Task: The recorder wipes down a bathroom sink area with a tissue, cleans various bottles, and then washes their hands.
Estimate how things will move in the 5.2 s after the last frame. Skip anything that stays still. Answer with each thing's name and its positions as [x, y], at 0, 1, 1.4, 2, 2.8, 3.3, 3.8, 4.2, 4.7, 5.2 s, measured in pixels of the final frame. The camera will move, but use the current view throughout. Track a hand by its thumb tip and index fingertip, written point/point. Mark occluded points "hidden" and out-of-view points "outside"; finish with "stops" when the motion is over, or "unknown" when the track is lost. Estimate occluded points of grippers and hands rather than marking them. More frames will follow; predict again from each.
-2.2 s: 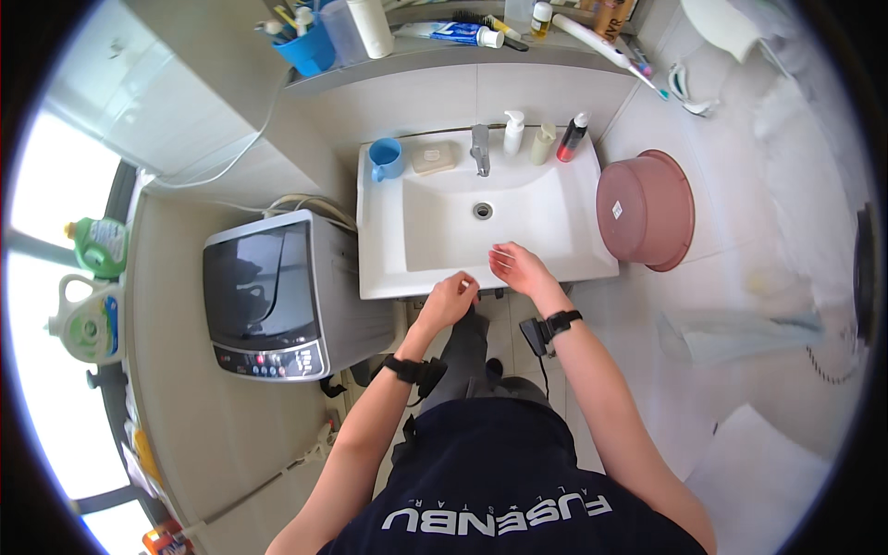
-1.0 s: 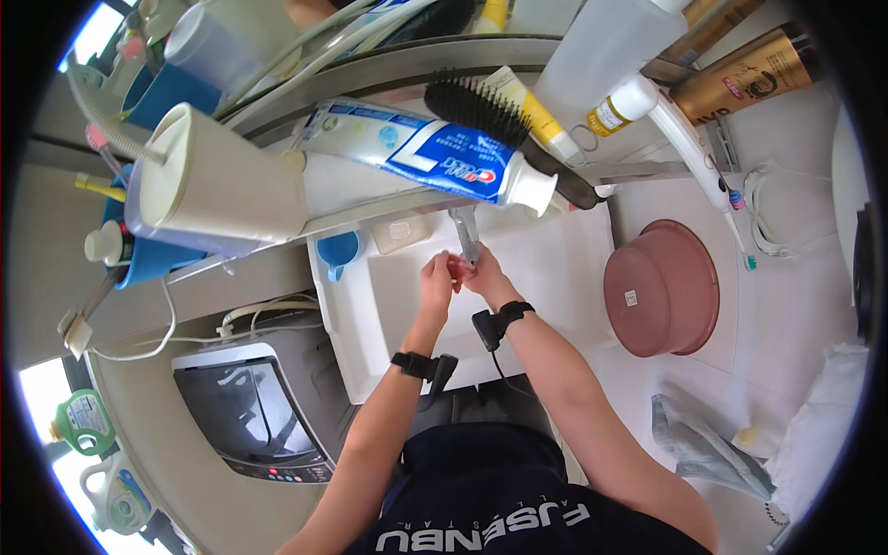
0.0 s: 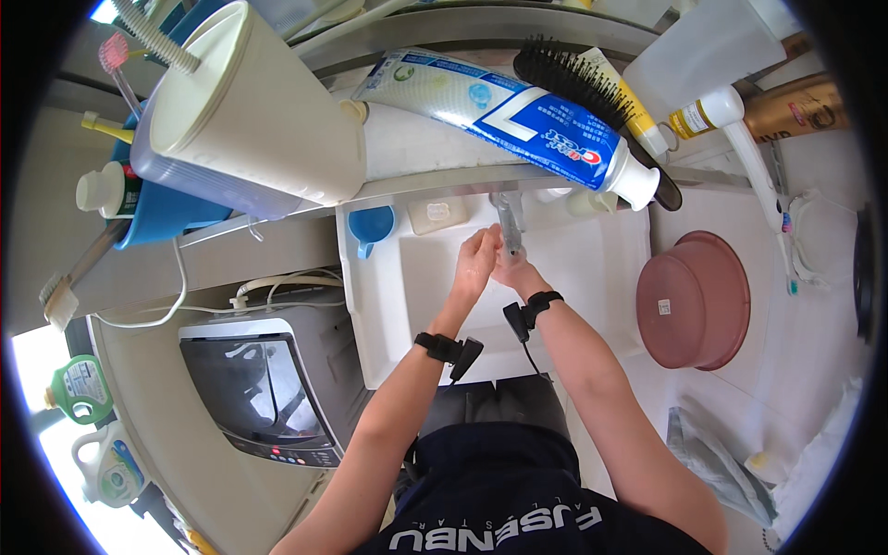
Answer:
beige soap box: [438, 214] [428, 209] [432, 224] [424, 308] [393, 339] [397, 335] [384, 339] [425, 279] [429, 215] [428, 212]
left hand: [494, 222]/[497, 246] [416, 212]/[420, 228] [418, 228]/[419, 239] [405, 315]/[407, 317] [373, 351]/[379, 346] [374, 346]/[382, 341] [359, 353]/[368, 346] [401, 284]/[408, 281] [407, 220]/[417, 225] [415, 220]/[417, 232]
right hand: [494, 235]/[490, 240] [535, 229]/[521, 239] [526, 212]/[517, 226] [497, 231]/[483, 228] [436, 251]/[429, 224] [485, 237]/[482, 226] [420, 245]/[413, 222] [489, 234]/[483, 234] [535, 229]/[517, 215] [499, 247]/[488, 242]

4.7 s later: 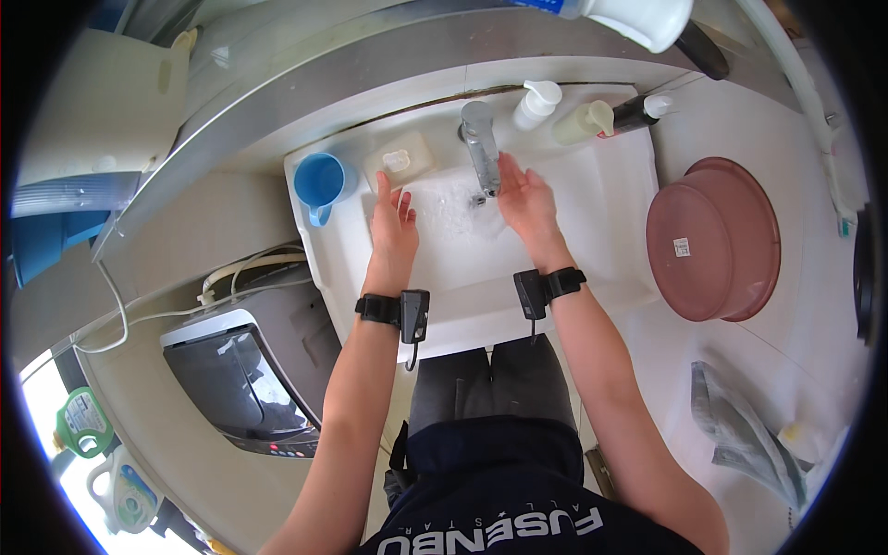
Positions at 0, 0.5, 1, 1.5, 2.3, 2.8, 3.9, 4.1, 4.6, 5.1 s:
white pump bottle: [536, 105] [536, 105] [536, 105] [536, 105] [536, 105] [532, 106] [485, 215] [499, 202] [466, 242] [457, 259]
left hand: [378, 170]/[393, 175] [388, 169]/[394, 182] [501, 171]/[506, 192] [461, 141]/[465, 157] [496, 147]/[480, 141] [540, 128]/[510, 95] [481, 193]/[483, 180] [493, 183]/[496, 159] [464, 258]/[461, 229] [452, 277]/[451, 231]
right hand: [531, 166]/[508, 152] [490, 190]/[477, 185] [547, 191]/[530, 185] [494, 182]/[487, 184] [504, 176]/[485, 174] [532, 167]/[515, 157] [488, 183]/[467, 179] [502, 172]/[482, 164] [512, 157]/[497, 155] [463, 214]/[453, 207]

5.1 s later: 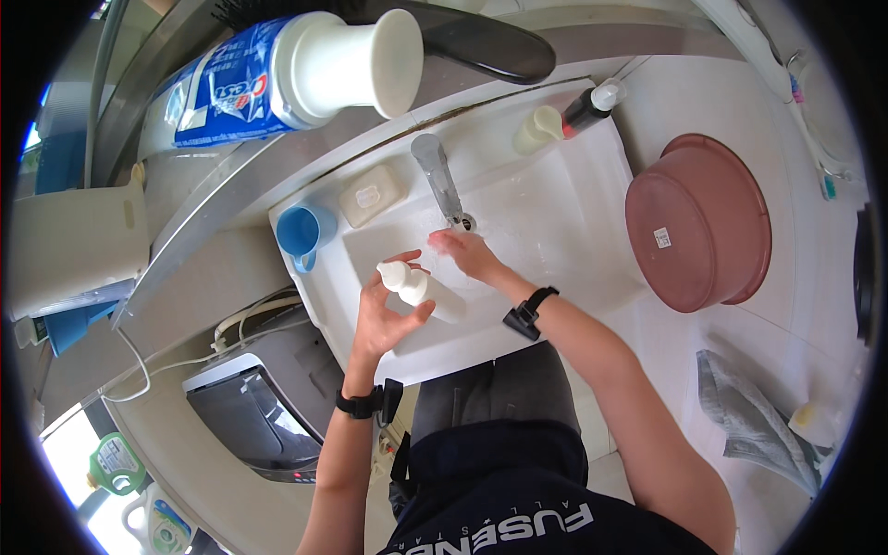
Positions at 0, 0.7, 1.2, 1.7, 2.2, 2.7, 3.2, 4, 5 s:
white pump bottle: [420, 290] [412, 305] [418, 302] [330, 311] [322, 296] stops
pale green pump bottle: [538, 129] [538, 129] [538, 129] [538, 129] [538, 129] [538, 129] [534, 170] [411, 284] [468, 226]
left hand: [428, 303]/[421, 260] [429, 323]/[422, 294] [432, 315]/[424, 285] [349, 310]/[326, 300] [341, 289]/[321, 289] [514, 249]/[499, 224] [548, 182]/[522, 145] [434, 283]/[411, 263] [500, 232]/[465, 196]
right hand: [443, 238]/[433, 231] [454, 191]/[453, 160] [494, 180]/[478, 176] [469, 197]/[461, 192] [447, 203]/[454, 206] [475, 209]/[466, 208] [465, 204]/[455, 209] [445, 208]/[445, 175] [447, 220]/[436, 207]

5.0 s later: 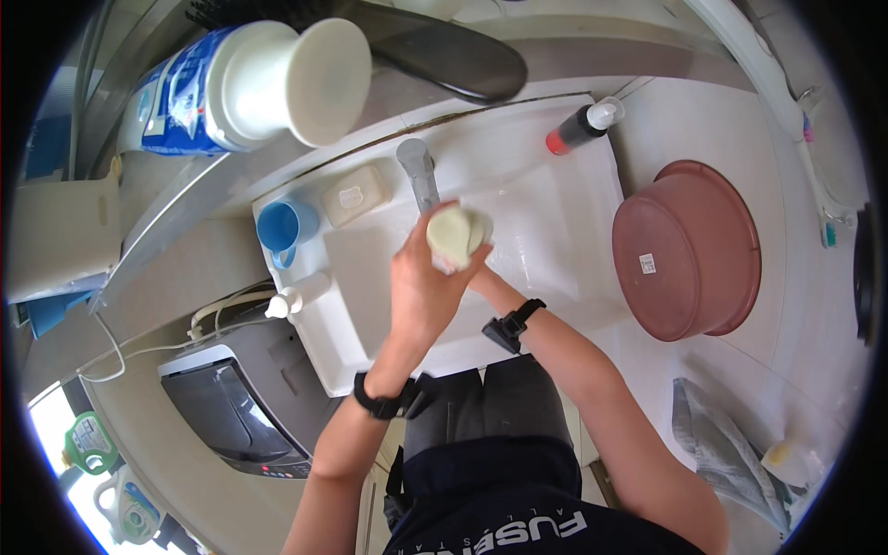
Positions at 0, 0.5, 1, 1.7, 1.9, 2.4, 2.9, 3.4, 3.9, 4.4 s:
pale green pump bottle: [455, 234] [497, 124] [447, 139] stops
black and red bottle: [581, 128] [581, 128] [598, 117] [444, 270] [429, 278] [400, 296] [392, 304] [392, 311] [376, 326] [466, 280]
left hand: [487, 245]/[455, 204] [510, 145]/[476, 112] [593, 138]/[560, 111] [463, 281]/[444, 261] [450, 285]/[430, 262] [421, 300]/[398, 279] [415, 304]/[392, 286] [412, 315]/[389, 295] [404, 327]/[384, 304] [484, 296]/[463, 255]
right hand: [437, 224]/[427, 210] [459, 208]/[445, 215] [448, 232]/[441, 228] [529, 144]/[560, 126] [475, 170]/[491, 140] [438, 211]/[429, 210] [550, 158]/[550, 152] [446, 214]/[450, 188] [424, 208]/[425, 216] [479, 277]/[471, 249]

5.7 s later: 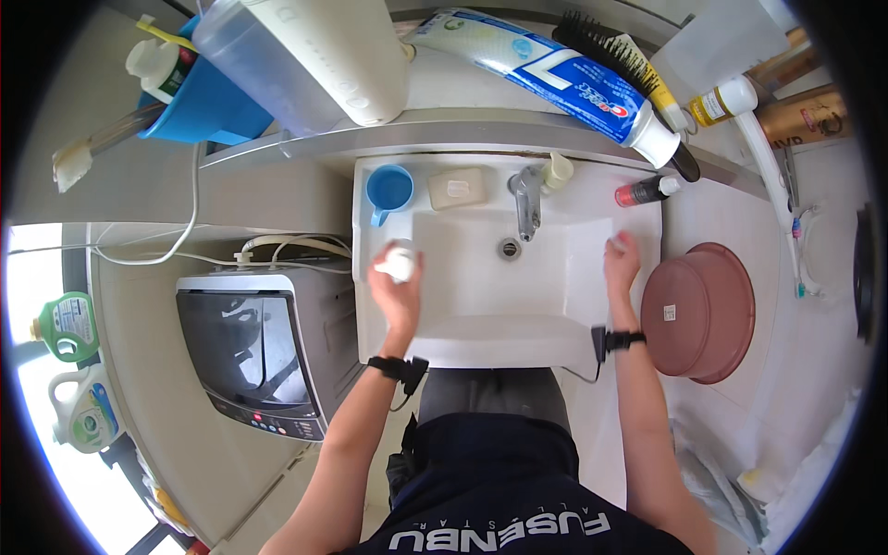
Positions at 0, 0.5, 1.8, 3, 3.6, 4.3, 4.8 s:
white pump bottle: [398, 262] [570, 263] [607, 182] stops
blue plastic mug: [390, 189] [390, 189] [515, 282] [514, 254] stops
left hand: [430, 258]/[406, 244] [544, 305]/[538, 264] [505, 245]/[497, 250] [518, 248]/[509, 234] [522, 260]/[510, 227] [517, 257]/[515, 229] [522, 266]/[515, 230]
right hand: [602, 239]/[617, 230] [548, 271]/[565, 253] [509, 266]/[523, 252] [529, 242]/[506, 238] [512, 253]/[516, 240] stops

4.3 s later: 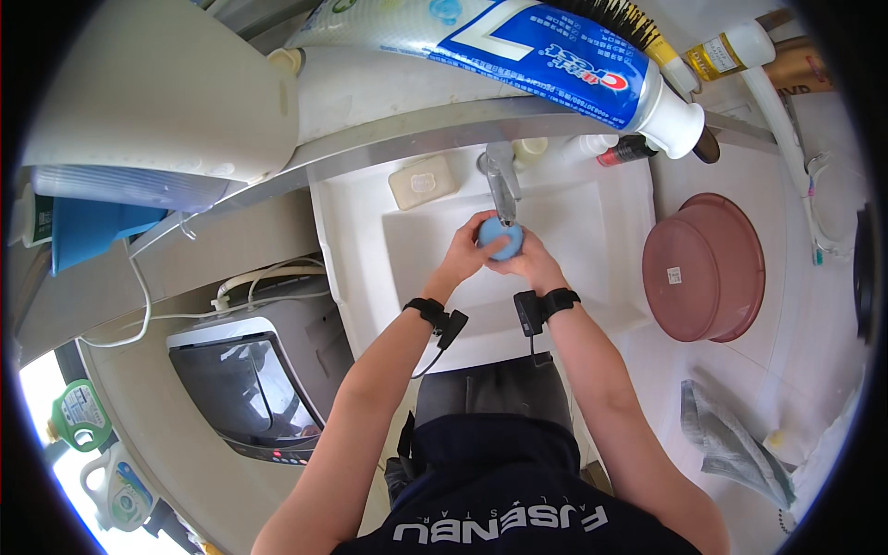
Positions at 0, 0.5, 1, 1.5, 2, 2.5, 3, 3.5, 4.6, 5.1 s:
blue plastic mug: [499, 239] [501, 236] [497, 230] [493, 228] [506, 233] [505, 228] [499, 232] [522, 248] [503, 229] [503, 231]
left hand: [505, 240]/[499, 209] [512, 249]/[499, 211] [517, 234]/[491, 209] [510, 236]/[486, 203] [497, 234]/[496, 207] [491, 209]/[481, 202] [497, 230]/[480, 220] [509, 211]/[500, 218] [487, 236]/[488, 245] [490, 237]/[492, 245]
right hand: [501, 237]/[497, 226] [500, 233]/[498, 226] [491, 246]/[496, 220] [493, 248]/[497, 220] [498, 246]/[502, 214] [502, 213]/[489, 212] [511, 201]/[493, 215] [522, 212]/[520, 225] [511, 171]/[505, 194] [517, 174]/[512, 197]

